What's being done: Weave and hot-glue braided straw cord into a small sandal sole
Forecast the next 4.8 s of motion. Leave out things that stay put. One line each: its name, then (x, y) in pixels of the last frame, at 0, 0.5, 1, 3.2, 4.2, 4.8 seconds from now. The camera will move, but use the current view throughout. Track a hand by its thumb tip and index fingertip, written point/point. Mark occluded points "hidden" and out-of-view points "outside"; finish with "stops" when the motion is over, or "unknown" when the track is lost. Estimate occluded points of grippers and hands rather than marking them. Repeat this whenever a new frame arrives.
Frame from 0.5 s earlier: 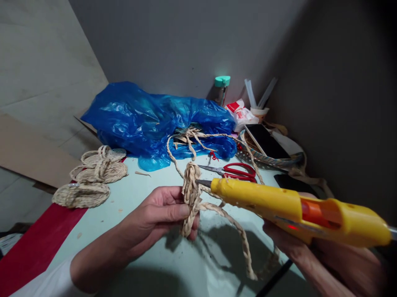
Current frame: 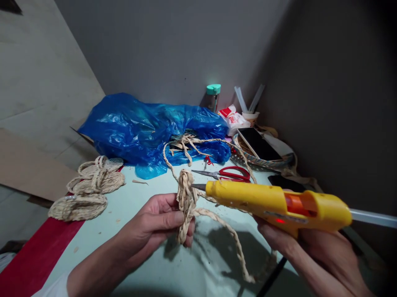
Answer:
woven straw sole with trailing braided cord: (185, 201) (183, 200) (182, 200) (181, 196) (183, 197) (147, 156)
yellow hot glue gun: hidden (273, 208) (274, 205) (277, 217) (274, 186) (203, 249)
left hand: (194, 218)/(198, 216) (189, 212)/(192, 210) (188, 214)/(190, 218) (187, 210)/(189, 212) (189, 206)/(187, 206) (159, 161)/(157, 161)

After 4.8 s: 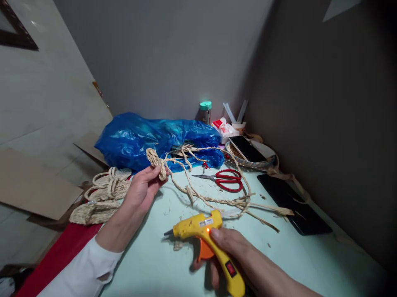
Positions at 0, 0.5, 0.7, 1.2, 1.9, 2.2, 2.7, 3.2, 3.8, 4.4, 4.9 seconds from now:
woven straw sole with trailing braided cord: (156, 163) (187, 171) (192, 177) (197, 183) (200, 192) (201, 195) (199, 195) (199, 194) (198, 199) (198, 198) (194, 198)
left hand: (166, 167)/(164, 167) (196, 179)/(194, 178) (203, 184)/(203, 179) (197, 184)/(203, 182) (201, 187)/(204, 204) (199, 190)/(204, 208) (198, 187)/(207, 196) (204, 194)/(205, 194) (200, 199)/(205, 188) (198, 198)/(205, 197) (195, 197)/(202, 199)
right hand: (212, 222)/(200, 264) (209, 201)/(206, 208) (210, 175)/(204, 171) (203, 173)/(207, 171) (202, 180)/(203, 167) (204, 178)/(197, 167) (204, 178)/(201, 173) (205, 175)/(201, 180) (200, 182)/(202, 174) (202, 182)/(200, 188) (203, 183)/(202, 188)

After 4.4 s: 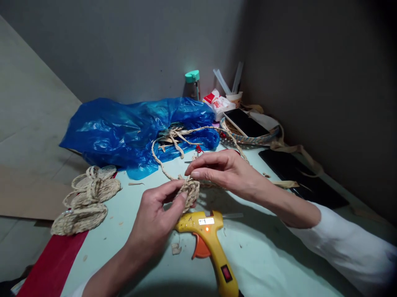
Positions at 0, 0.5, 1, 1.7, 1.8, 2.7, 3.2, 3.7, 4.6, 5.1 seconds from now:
woven straw sole with trailing braided cord: (189, 192) (183, 192) (186, 186) (192, 149) (190, 146) (192, 134) (192, 141) (192, 144) (130, 145) (149, 148)
red-handled scissors: (225, 161) (225, 161) (225, 161) (225, 161) (225, 161) (225, 161) (225, 161) (225, 161) (225, 161) (215, 160)
left hand: (189, 192)/(198, 187) (185, 190)/(195, 191) (186, 181)/(194, 172) (162, 160)/(162, 166) (168, 162)/(169, 165) (199, 136)/(198, 133) (205, 146)/(201, 142) (203, 148)/(199, 147) (144, 150)/(136, 152) (160, 154)/(154, 157)
right hand: (190, 172)/(188, 179) (192, 173)/(193, 178) (194, 175)/(198, 183) (216, 137)/(222, 143) (217, 137)/(222, 143) (212, 149)/(208, 159) (216, 151)/(198, 139) (212, 152)/(200, 139) (256, 129)/(257, 130) (225, 169)/(221, 162)

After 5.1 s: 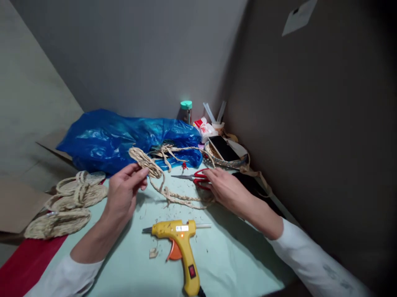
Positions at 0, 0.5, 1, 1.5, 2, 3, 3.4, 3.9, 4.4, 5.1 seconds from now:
woven straw sole with trailing braided cord: (145, 163) (169, 150) (176, 155) (182, 156) (183, 161) (191, 171) (203, 161) (196, 173) (186, 167) (187, 175)
red-handled scissors: (197, 177) (209, 154) (206, 173) (207, 174) (205, 176) (228, 176) (235, 174) (224, 180) (220, 165) (214, 167)
left hand: (153, 169)/(148, 170) (174, 154)/(172, 150) (183, 162)/(183, 155) (191, 166)/(190, 160) (190, 169)/(188, 165) (187, 165)/(191, 163) (154, 140)/(147, 144) (178, 159)/(179, 151) (188, 171)/(185, 171) (189, 178)/(187, 179)
right hand: (204, 186)/(202, 179) (213, 165)/(211, 149) (202, 185)/(200, 161) (207, 181)/(201, 159) (210, 180)/(202, 168) (214, 176)/(219, 163) (227, 170)/(227, 159) (220, 178)/(214, 174) (212, 168)/(213, 153) (201, 178)/(208, 164)

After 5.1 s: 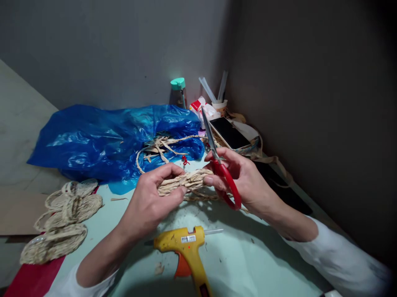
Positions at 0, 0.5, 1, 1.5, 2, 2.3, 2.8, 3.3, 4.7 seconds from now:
woven straw sole with trailing braided cord: (184, 181) (181, 168) (166, 171) (169, 176) (169, 167) (174, 171) (175, 172) (177, 174) (171, 182)
red-handled scissors: (219, 167) (222, 154) (219, 169) (219, 173) (220, 170) (216, 172) (216, 174) (216, 176) (205, 166)
left hand: (187, 185)/(185, 185) (179, 173)/(180, 173) (172, 175)/(174, 167) (175, 177)/(180, 170) (168, 170)/(172, 163) (163, 161)/(180, 161) (161, 160)/(176, 166) (165, 160)/(179, 169) (172, 176)/(172, 171)
right hand: (203, 185)/(211, 162) (221, 165)/(217, 150) (221, 173)/(213, 158) (222, 171)/(216, 166) (222, 170)/(215, 160) (217, 174)/(212, 163) (217, 173)/(214, 167) (218, 171)/(215, 172) (204, 172)/(203, 163)

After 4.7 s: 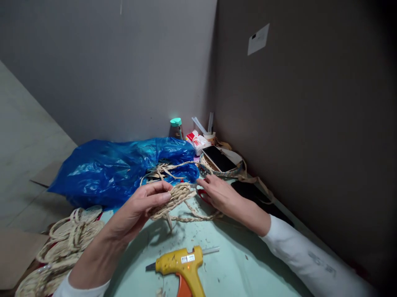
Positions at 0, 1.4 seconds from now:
woven straw sole with trailing braided cord: (174, 199) (336, 58)
red-handled scissors: (202, 188) (209, 202)
left hand: (174, 194)/(174, 191) (233, 189)/(224, 163)

